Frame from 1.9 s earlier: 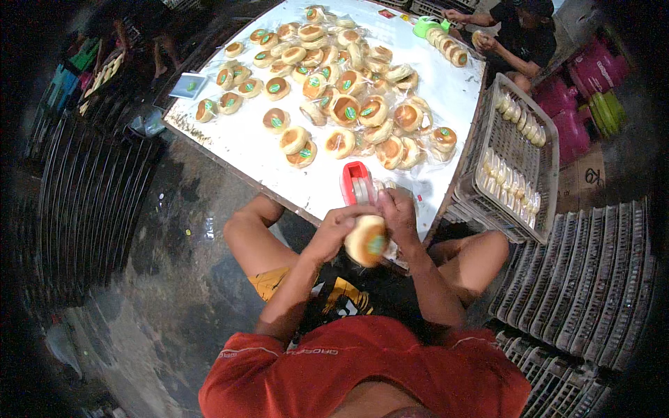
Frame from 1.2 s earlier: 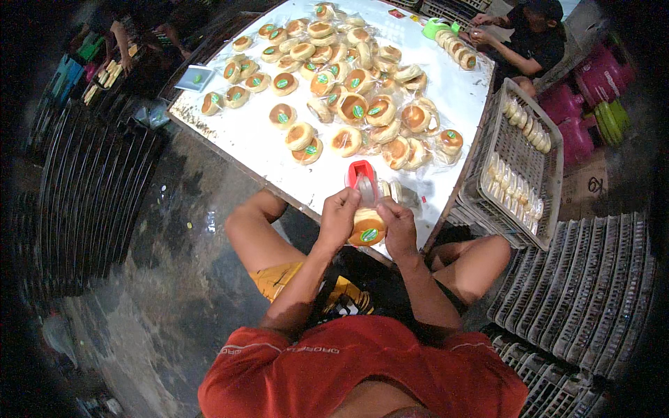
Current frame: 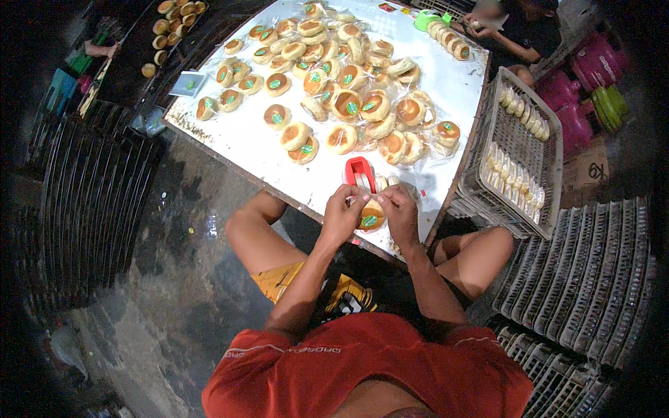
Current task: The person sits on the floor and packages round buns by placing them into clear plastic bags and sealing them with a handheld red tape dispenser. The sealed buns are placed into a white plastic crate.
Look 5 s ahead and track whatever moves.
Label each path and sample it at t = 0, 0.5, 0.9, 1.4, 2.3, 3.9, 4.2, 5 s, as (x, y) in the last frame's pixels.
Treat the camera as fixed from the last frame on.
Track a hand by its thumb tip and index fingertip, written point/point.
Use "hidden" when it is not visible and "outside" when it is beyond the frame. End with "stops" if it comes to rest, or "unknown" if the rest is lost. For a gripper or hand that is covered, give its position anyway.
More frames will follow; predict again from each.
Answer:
bagged round bun with green label: (370, 215) (343, 214) (348, 215) (374, 188) (407, 187) stops
bagged round golden bun: (295, 136) (295, 136) (295, 136) (295, 136) (368, 201) (369, 222) (370, 219) (350, 204)
left hand: (366, 197)/(362, 196) (335, 205)/(330, 200) (343, 204)/(340, 199) (374, 202)/(368, 191) (354, 189)/(359, 176) (371, 200)/(370, 197) (371, 200)/(364, 185) (336, 196)/(330, 188)
right hand: (380, 198)/(379, 196) (370, 219)/(376, 226) (374, 222)/(374, 217) (387, 192)/(391, 178) (369, 195)/(373, 178) (382, 195)/(382, 189) (381, 195)/(378, 193) (374, 215)/(378, 221)

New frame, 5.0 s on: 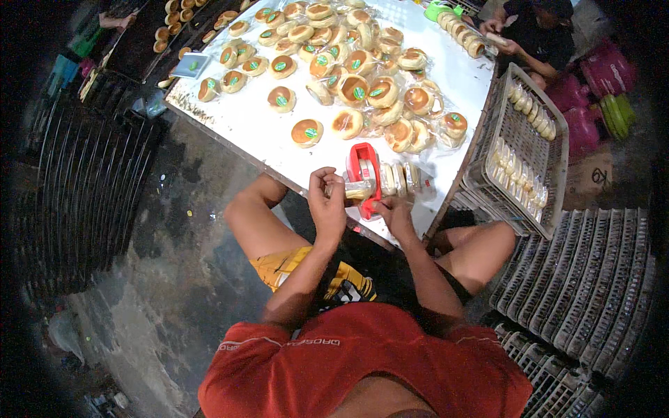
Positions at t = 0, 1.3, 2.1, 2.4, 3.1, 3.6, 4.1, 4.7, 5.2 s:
bagged round golden bun: (353, 189) (429, 173) stops
bagged round bun with green label: (306, 133) (307, 133) (371, 220) (377, 208) (379, 201) (379, 206) (372, 202) (354, 189) (358, 200)
left hand: (339, 180)/(334, 172) (306, 130)/(297, 120) (377, 207)/(381, 198) (377, 191)/(379, 189) (372, 168)/(377, 172) (385, 180)/(383, 172) (376, 182)/(370, 171) (346, 182)/(341, 171) (351, 188)/(346, 179)
right hand: (376, 201)/(380, 208) (420, 164)/(432, 159) (390, 175)/(390, 174) (400, 181)/(397, 188) (395, 185)/(387, 187) (394, 179)/(393, 174) (387, 183)/(386, 183) (379, 195)/(383, 201) (379, 205)/(381, 202)

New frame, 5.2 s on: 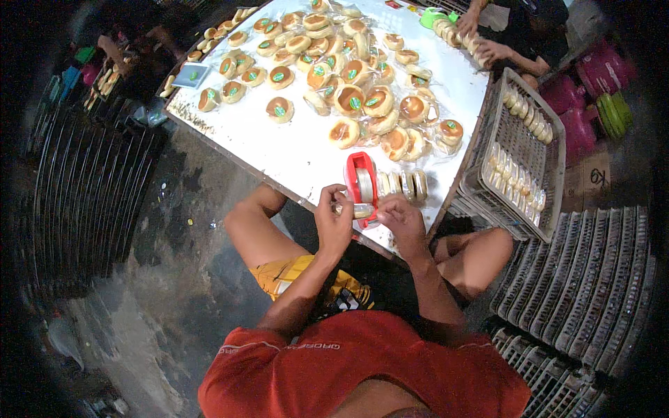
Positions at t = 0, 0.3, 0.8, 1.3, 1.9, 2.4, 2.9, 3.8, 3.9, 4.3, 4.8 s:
bagged round bun with green label: (354, 210) (361, 211) (440, 173) hidden hidden hidden hidden hidden hidden hidden hidden
bagged round bun with green label: (344, 132) (344, 132) (343, 138) (374, 175) (372, 223) (368, 212) (372, 219) (373, 204) (364, 202) (339, 206) (359, 216)
left hand: (347, 199)/(343, 190) (354, 196)/(351, 190) (344, 134)/(327, 133) (372, 190)/(355, 171) (366, 190)/(377, 201) (361, 181)/(364, 182) (378, 191)/(377, 185) (365, 192)/(362, 189) (353, 193)/(349, 186) (331, 194)/(327, 188) (351, 202)/(348, 196)
right hand: (375, 215)/(377, 212) (373, 212)/(375, 198) (434, 175)/(444, 164) (384, 174)/(383, 161) (394, 189)/(386, 199) (382, 196)/(374, 195) (386, 190)/(386, 189) (383, 189)/(383, 193) (383, 190)/(382, 193) (370, 228)/(376, 232) (368, 217)/(371, 198)

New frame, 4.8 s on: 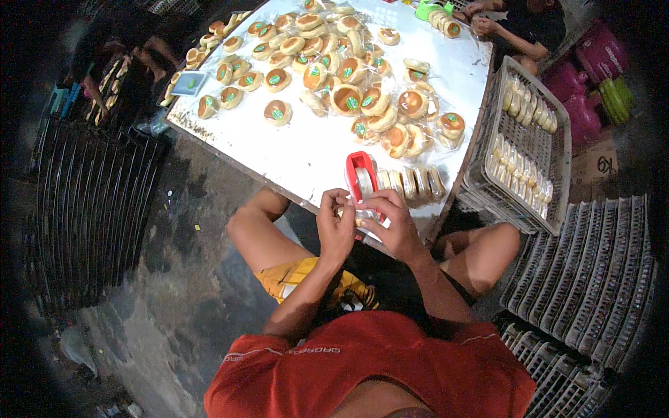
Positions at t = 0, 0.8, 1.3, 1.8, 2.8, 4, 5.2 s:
row of sealed bagged buns: (410, 183) (426, 179) (520, 119) (510, 138) stops
bagged round bun with green label: (452, 123) (452, 123) (452, 123) (452, 123) (408, 194) (371, 236) (379, 223)
left hand: (350, 202)/(347, 196) (405, 205)/(399, 157) (500, 133)/(506, 100) (509, 126)/(507, 115) (405, 190)/(403, 174) (358, 196)/(372, 208) (380, 205)/(377, 194)
right hand: (368, 216)/(371, 196) (425, 193)/(428, 157) (513, 142)/(525, 112) (507, 127)/(509, 121) (428, 185)/(429, 173) (396, 195)/(388, 210) (390, 201)/(388, 195)

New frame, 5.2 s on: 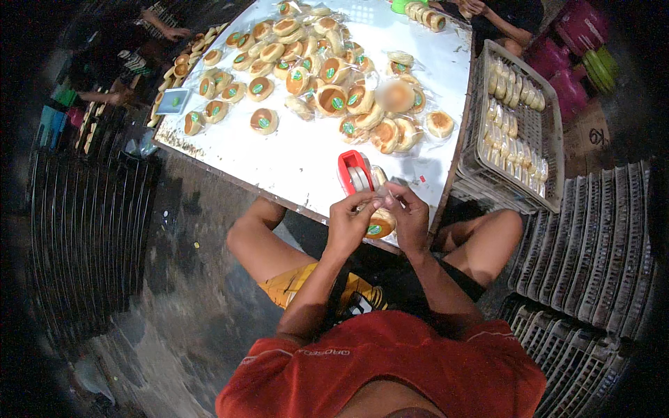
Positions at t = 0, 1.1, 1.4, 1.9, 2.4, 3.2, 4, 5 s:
bagged round bun with green label: (378, 222) (336, 217) (341, 216) (353, 201) (398, 176) (390, 177) stops
bagged round bun with green label: (263, 121) (263, 121) (263, 121) (263, 121) (272, 115) (361, 225) (362, 225) (367, 235)
left hand: (377, 203)/(374, 193) (328, 210)/(319, 202) (332, 206)/(325, 199) (347, 198)/(339, 193) (270, 112)/(266, 125) (346, 191)/(358, 199) (358, 191)/(359, 188) (364, 222)/(359, 217)
right hand: (387, 198)/(385, 192) (369, 213)/(374, 216) (374, 230)/(381, 228) (367, 197)/(370, 180) (394, 172)/(401, 163) (376, 190)/(372, 199) (371, 192)/(366, 188) (377, 219)/(378, 218)

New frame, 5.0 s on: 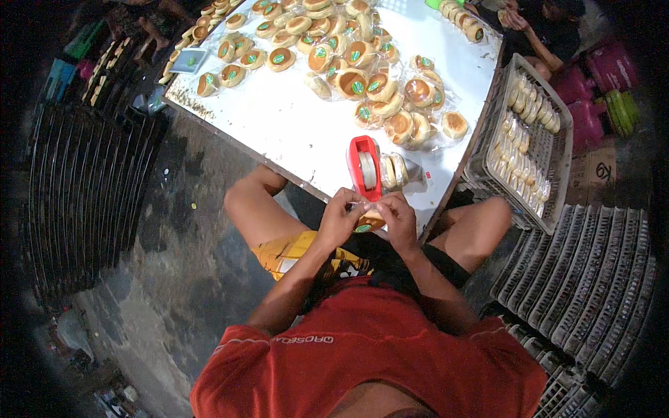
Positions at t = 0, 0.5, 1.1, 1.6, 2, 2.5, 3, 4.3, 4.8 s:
bagged round bun with green label: (368, 218) (348, 213) (359, 209) (411, 161) (413, 158) hidden hidden hidden hidden
bagged round bun with green label: (352, 84) (352, 84) (352, 84) (352, 84) (347, 92) (372, 187) (376, 197) stops
bagged round pale bun: (319, 87) (319, 87) (319, 87) (319, 87) (311, 88) (304, 96) stops
left hand: (367, 206)/(362, 200) (341, 201)/(334, 193) (351, 195)/(347, 186) (395, 164)/(392, 154) (356, 92)/(345, 81) (334, 172)/(370, 170) (379, 187)/(382, 171) (369, 160)/(374, 161) (382, 176)/(375, 164)
right hand: (380, 205)/(380, 204) (379, 195)/(382, 195) (367, 205)/(371, 197) (416, 174)/(421, 161) (402, 162)/(415, 151) (394, 157)/(392, 152) (400, 164)/(396, 173) (387, 175)/(383, 176) (392, 172)/(389, 164)

